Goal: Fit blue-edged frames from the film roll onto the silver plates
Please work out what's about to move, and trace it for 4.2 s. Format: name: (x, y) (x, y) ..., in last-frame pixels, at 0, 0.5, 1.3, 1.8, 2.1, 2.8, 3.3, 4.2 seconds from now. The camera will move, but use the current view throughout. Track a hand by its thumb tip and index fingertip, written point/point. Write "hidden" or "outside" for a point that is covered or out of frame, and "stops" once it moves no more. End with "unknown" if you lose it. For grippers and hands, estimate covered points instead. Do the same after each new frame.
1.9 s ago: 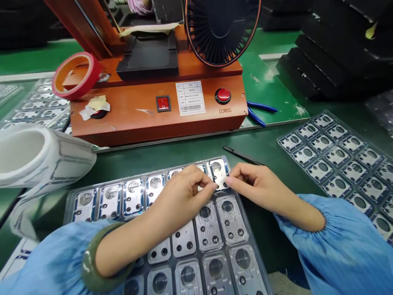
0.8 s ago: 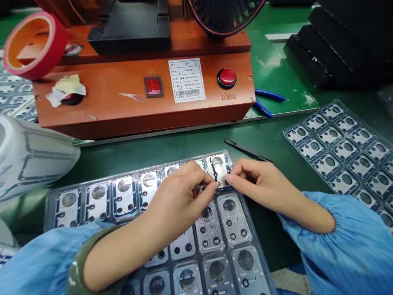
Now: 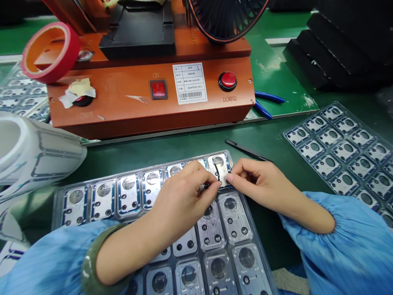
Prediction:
silver plate with round holes: (220, 170) (220, 170) (220, 170) (220, 170) (223, 168) (217, 166) (215, 162) (221, 168)
left hand: (215, 182)/(214, 189) (215, 184)/(215, 190) (216, 184)/(212, 188) (214, 183)/(213, 188) (217, 183)/(211, 187) (217, 185)/(208, 191) (212, 182)/(205, 188) (212, 189)/(210, 199)
right hand: (229, 178)/(234, 186) (231, 179)/(235, 186) (226, 182)/(237, 185) (227, 181)/(236, 183) (233, 177)/(238, 185) (237, 192)/(229, 171) (228, 179)/(230, 181) (229, 182)/(232, 195)

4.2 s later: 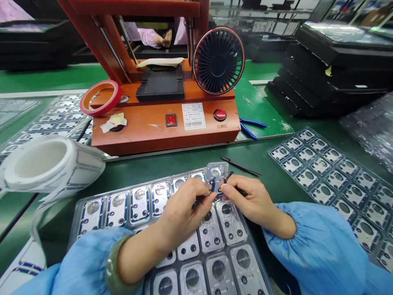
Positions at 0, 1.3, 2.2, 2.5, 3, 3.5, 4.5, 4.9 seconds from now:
silver plate with round holes: (217, 178) (223, 186) (228, 181) (222, 185) (219, 193) (219, 201) (220, 214) (220, 203)
blue-edged film frame: (218, 181) (223, 188) (228, 182) (222, 186) (219, 193) (219, 202) (220, 215) (220, 204)
left hand: (210, 194)/(209, 201) (214, 200)/(213, 207) (211, 193)/(209, 174) (216, 199)/(216, 183) (215, 196)/(213, 193) (211, 191)/(210, 197) (216, 200)/(212, 210) (213, 190)/(211, 198)
right hand: (223, 188)/(226, 199) (230, 179)/(226, 187) (237, 170)/(237, 183) (231, 175)/(230, 186) (226, 183)/(229, 194) (225, 190)/(230, 202) (218, 195)/(222, 204) (222, 195)/(230, 204)

